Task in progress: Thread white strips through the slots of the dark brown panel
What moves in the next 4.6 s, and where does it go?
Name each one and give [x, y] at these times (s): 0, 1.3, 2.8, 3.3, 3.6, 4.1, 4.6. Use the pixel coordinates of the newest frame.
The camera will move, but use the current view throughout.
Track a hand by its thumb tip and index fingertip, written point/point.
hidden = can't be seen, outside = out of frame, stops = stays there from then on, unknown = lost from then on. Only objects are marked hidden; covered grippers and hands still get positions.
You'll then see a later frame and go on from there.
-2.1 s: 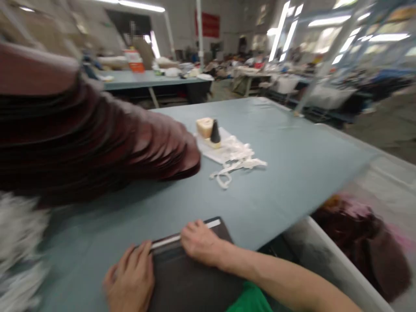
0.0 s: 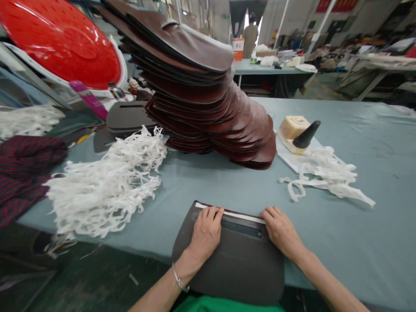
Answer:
dark brown slotted panel: [231, 254] [226, 255] hidden [218, 228] [206, 230] [224, 242] [224, 242]
left hand: [218, 220]/[225, 209] [247, 230]/[248, 222] unknown
right hand: [269, 221]/[263, 222] [261, 228]/[255, 226] unknown

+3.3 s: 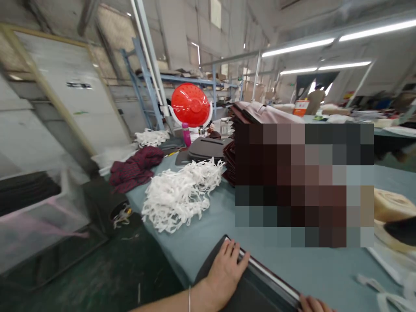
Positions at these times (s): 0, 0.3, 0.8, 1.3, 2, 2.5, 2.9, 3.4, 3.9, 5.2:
dark brown slotted panel: [250, 290] [239, 283] outside outside outside outside outside outside outside [253, 309]
white strip: hidden hidden hidden [217, 205] [254, 263] [259, 289] [260, 279] [261, 279] [261, 278] [251, 271]
left hand: [240, 263]/[248, 251] [222, 240]/[230, 234] [196, 210]/[198, 198] [197, 209]/[200, 206] [248, 252]/[247, 260] [228, 267]/[227, 270] [225, 256]/[225, 261] [224, 255]/[225, 260] [227, 257]/[230, 258] [226, 246]/[226, 227]

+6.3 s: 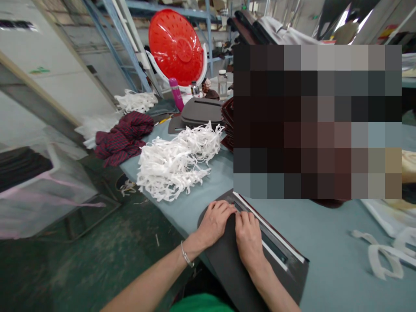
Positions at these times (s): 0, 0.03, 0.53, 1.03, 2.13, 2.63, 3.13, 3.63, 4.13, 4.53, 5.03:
dark brown slotted panel: [250, 253] [251, 253] [251, 257] [253, 262] [246, 255] [233, 233] [224, 228] [222, 226] [220, 223] [218, 221] [246, 227]
white strip: [259, 240] [259, 241] [255, 233] [257, 237] [254, 235] [242, 237] hidden hidden hidden hidden [243, 233]
white strip: hidden hidden hidden hidden hidden hidden hidden [189, 168] [215, 186] [239, 203] [272, 226]
left hand: [230, 216]/[239, 210] [230, 216]/[239, 211] [229, 218]/[238, 213] [245, 235]/[251, 226] [278, 254]/[279, 244] [242, 257]/[244, 266] [181, 170]/[181, 166] [179, 178]/[184, 179] unknown
right hand: [241, 221]/[235, 216] [243, 224]/[237, 218] [290, 284]/[280, 267] [291, 285]/[278, 266] [287, 264]/[277, 253] unknown

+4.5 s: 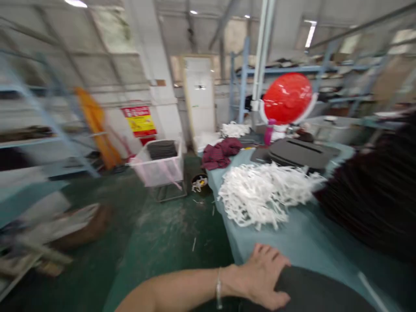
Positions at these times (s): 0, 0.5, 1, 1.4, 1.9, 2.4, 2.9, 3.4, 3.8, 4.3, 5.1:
dark brown slotted panel: [309, 296] outside outside outside outside outside outside outside outside outside outside
white strip: [351, 300] outside outside outside outside outside outside outside outside [315, 311] outside
left hand: [296, 299]/[295, 263] outside outside [276, 287]/[276, 292] [273, 282]/[272, 287] [280, 289]/[283, 295] outside [298, 299]/[308, 292] [290, 289]/[301, 286] [289, 288]/[298, 283] [290, 288]/[303, 269]

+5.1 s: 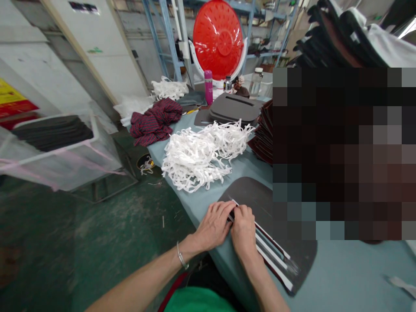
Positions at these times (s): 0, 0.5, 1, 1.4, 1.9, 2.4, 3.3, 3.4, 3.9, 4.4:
white strip: [257, 238] [253, 237] [255, 240] [255, 241] [254, 238] [252, 237] [253, 233] [252, 231] [253, 233] [254, 234]
left hand: [230, 222]/[238, 205] [231, 224]/[240, 214] [232, 224]/[241, 214] [232, 226]/[241, 220] [236, 232]/[241, 223] [236, 232]/[241, 223] [237, 225]/[245, 217] [236, 225]/[246, 219] [239, 232]/[252, 227] [235, 230]/[248, 226]
right hand: [238, 216]/[232, 211] [257, 246]/[252, 234] [277, 264]/[273, 259] [279, 258]/[276, 261] [266, 244]/[272, 252] [255, 229]/[260, 237] [260, 237]/[253, 232] [257, 233]/[250, 226] [257, 242]/[251, 230] [264, 235]/[261, 239]

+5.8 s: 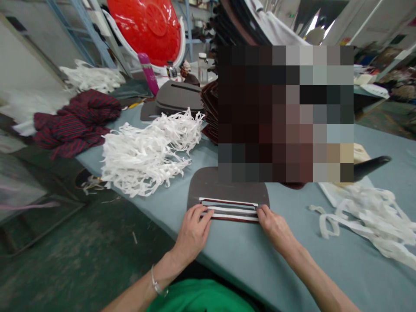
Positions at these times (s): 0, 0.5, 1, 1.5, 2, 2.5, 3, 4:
dark brown slotted panel: [228, 196] [228, 196] [228, 196] [228, 196] [228, 196] [228, 196] [235, 204] [235, 209]
white strip: [229, 211] [227, 210] [215, 200] [229, 209] [231, 209] [229, 209] [224, 214] [227, 219]
left hand: [208, 222]/[215, 211] [207, 222]/[215, 211] [207, 221]/[215, 211] [206, 223]/[217, 208] [206, 223]/[222, 209] [206, 222]/[222, 209] [202, 212]/[215, 204] [199, 208]/[207, 199]
right hand: [266, 218]/[259, 219] [249, 207]/[249, 207] [225, 187]/[225, 186] [256, 210]/[255, 211] [260, 213]/[257, 213] [260, 212]/[259, 211] [240, 229]/[235, 226] [211, 207]/[207, 202]

